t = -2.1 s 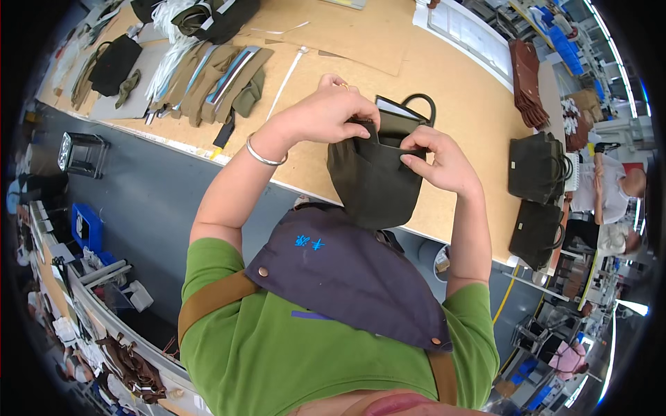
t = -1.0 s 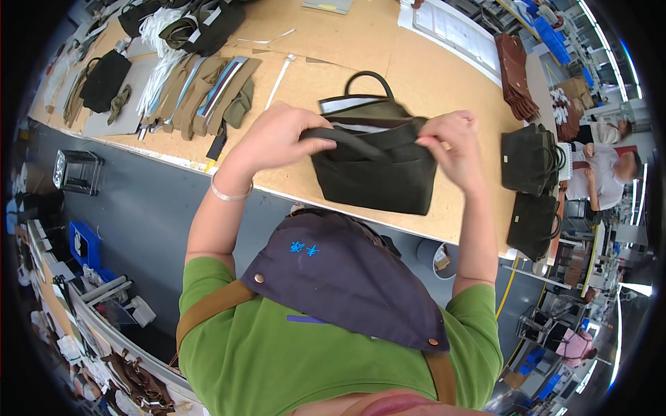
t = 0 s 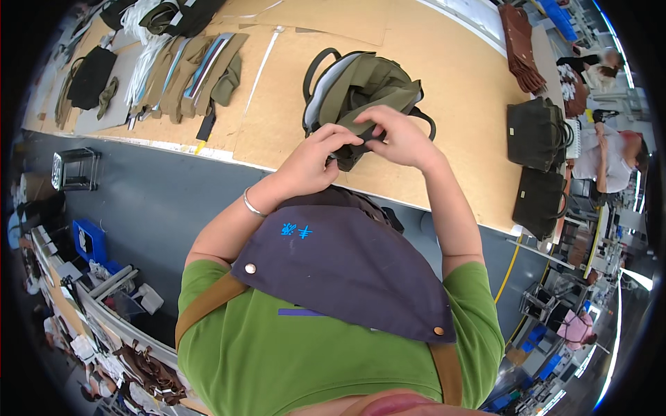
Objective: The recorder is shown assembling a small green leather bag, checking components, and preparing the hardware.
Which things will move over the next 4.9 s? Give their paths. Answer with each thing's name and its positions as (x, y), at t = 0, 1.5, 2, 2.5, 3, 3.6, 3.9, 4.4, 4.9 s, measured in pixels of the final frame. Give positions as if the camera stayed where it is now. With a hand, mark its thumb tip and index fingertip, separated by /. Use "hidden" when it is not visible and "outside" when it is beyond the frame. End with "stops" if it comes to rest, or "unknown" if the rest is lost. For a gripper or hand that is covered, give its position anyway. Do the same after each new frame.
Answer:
dark green leather handbag: (361, 106) (371, 111) (370, 109) (355, 132) (349, 136) stops
left hand: (329, 161)/(360, 143) (335, 97)/(349, 92) (351, 167)/(354, 155) (369, 146)/(368, 127) (362, 137)/(358, 123) (361, 143)/(350, 129) (367, 138)/(360, 126) (365, 138)/(359, 128) (372, 138)/(366, 129)
right hand: (376, 140)/(365, 119) (373, 135)/(371, 129) (363, 129)/(368, 127) (380, 102)/(380, 103) (382, 119)/(379, 115) (384, 119)/(381, 117) (382, 116)/(383, 117) (383, 118)/(378, 112) (392, 125)/(387, 123)

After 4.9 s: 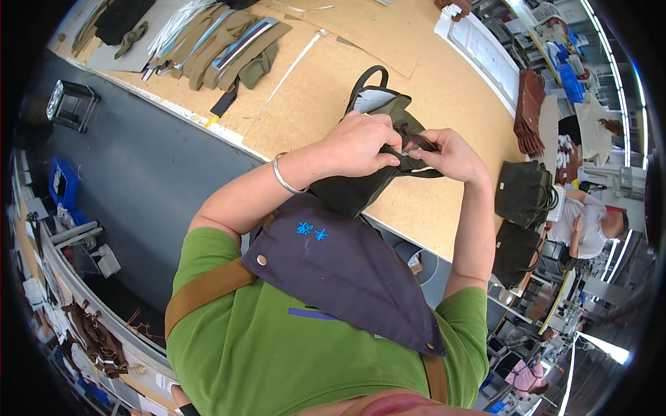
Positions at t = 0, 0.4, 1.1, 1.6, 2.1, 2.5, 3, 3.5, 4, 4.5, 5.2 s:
right hand: (411, 155)/(407, 153) (410, 156)/(406, 152) (410, 154)/(407, 152) (412, 152)/(410, 151) (411, 157)/(408, 155) (412, 160)/(406, 156) (407, 166)/(407, 158) (406, 171)/(408, 162) (406, 171)/(405, 164) (401, 169)/(400, 161) (399, 165)/(403, 160)

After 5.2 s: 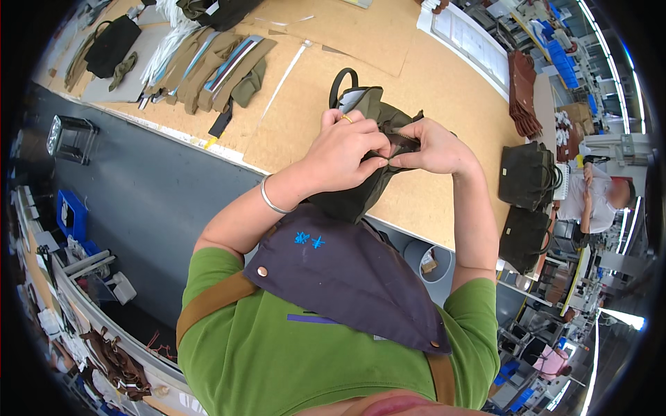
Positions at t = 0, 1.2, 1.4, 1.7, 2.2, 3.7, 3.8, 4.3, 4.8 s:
left hand: (380, 160)/(377, 157) (390, 138)/(387, 131) (386, 139)/(385, 132) (385, 137)/(384, 130) (387, 137)/(386, 132) (401, 156)/(394, 145) (401, 160)/(395, 148) (405, 162)/(396, 156) (407, 157)/(394, 153)
right hand: (394, 163)/(397, 158) (406, 142)/(412, 141) (404, 140)/(411, 140) (404, 140)/(410, 140) (405, 139)/(410, 138) (411, 141)/(417, 117) stops

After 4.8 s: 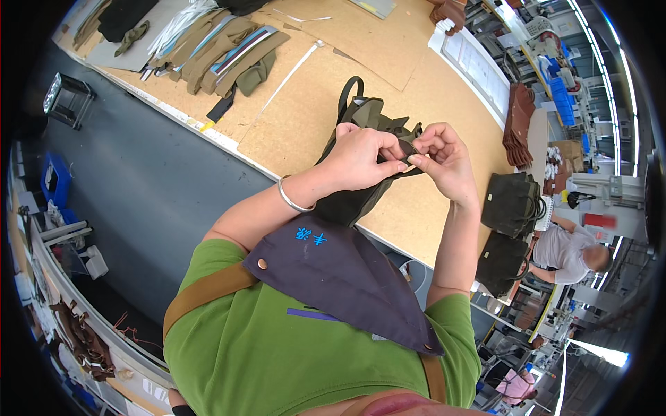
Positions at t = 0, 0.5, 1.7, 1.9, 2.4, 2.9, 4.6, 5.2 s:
dark green leather handbag: (365, 166) (363, 166) (359, 167) (356, 170) (360, 169) (360, 169) (367, 139) (369, 132)
left hand: (404, 171)/(393, 165) (396, 168)/(386, 161) (390, 143)/(384, 137) (396, 138)/(391, 131) (403, 142)/(398, 146) (408, 146)/(402, 147) (364, 159)/(367, 153) (349, 190)/(355, 186)
right hand: (409, 160)/(420, 138) (406, 154)/(415, 132) (405, 153)/(408, 131) (402, 150)/(409, 139) (410, 156)/(417, 151) (413, 158)/(420, 152) (403, 180)/(400, 172) (372, 182)/(373, 174)

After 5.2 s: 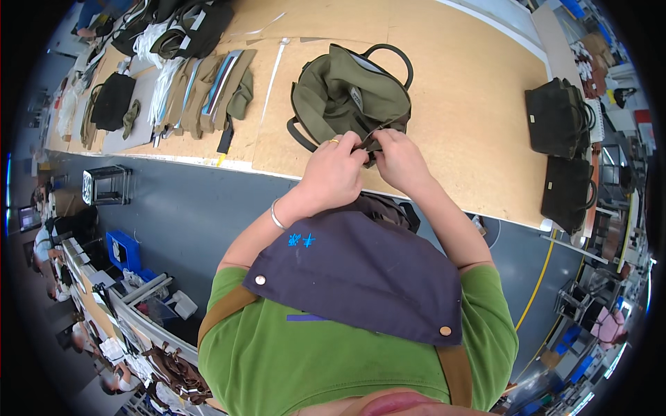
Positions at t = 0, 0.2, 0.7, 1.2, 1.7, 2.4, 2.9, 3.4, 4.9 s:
dark green leather handbag: (351, 102) (347, 100) (365, 143) (366, 143) (366, 143) (366, 143) (367, 145) (367, 144) (364, 139)
left hand: (354, 168)/(359, 161) (357, 156)/(354, 151) (353, 135)/(345, 124) (345, 144)/(347, 131) (347, 146)/(348, 133) (346, 142)/(343, 124) (346, 141)/(341, 125) (346, 141)/(342, 126) (352, 129)/(350, 118)
right hand: (379, 150)/(375, 141) (372, 144)/(370, 137) (369, 132)/(366, 125) (369, 131)/(365, 132) (365, 134)/(365, 137) (371, 138)/(365, 133) (374, 139)/(364, 137) (374, 140)/(365, 138) (381, 118)/(383, 119)

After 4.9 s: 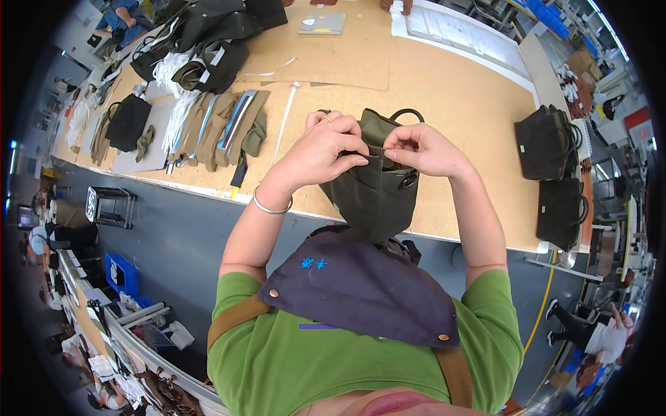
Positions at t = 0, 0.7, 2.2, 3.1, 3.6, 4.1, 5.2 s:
left hand: (362, 166)/(360, 157) (368, 163)/(361, 159) (368, 161)/(359, 158) (368, 161)/(358, 158) (371, 155)/(367, 150) (361, 158)/(358, 153) (360, 164)/(355, 159)
right hand: (387, 156)/(388, 158) (384, 155)/(385, 156) (384, 157)/(385, 159) (381, 158)/(382, 159) (380, 159)/(381, 160) (369, 176)/(377, 169) (377, 185)/(387, 164)

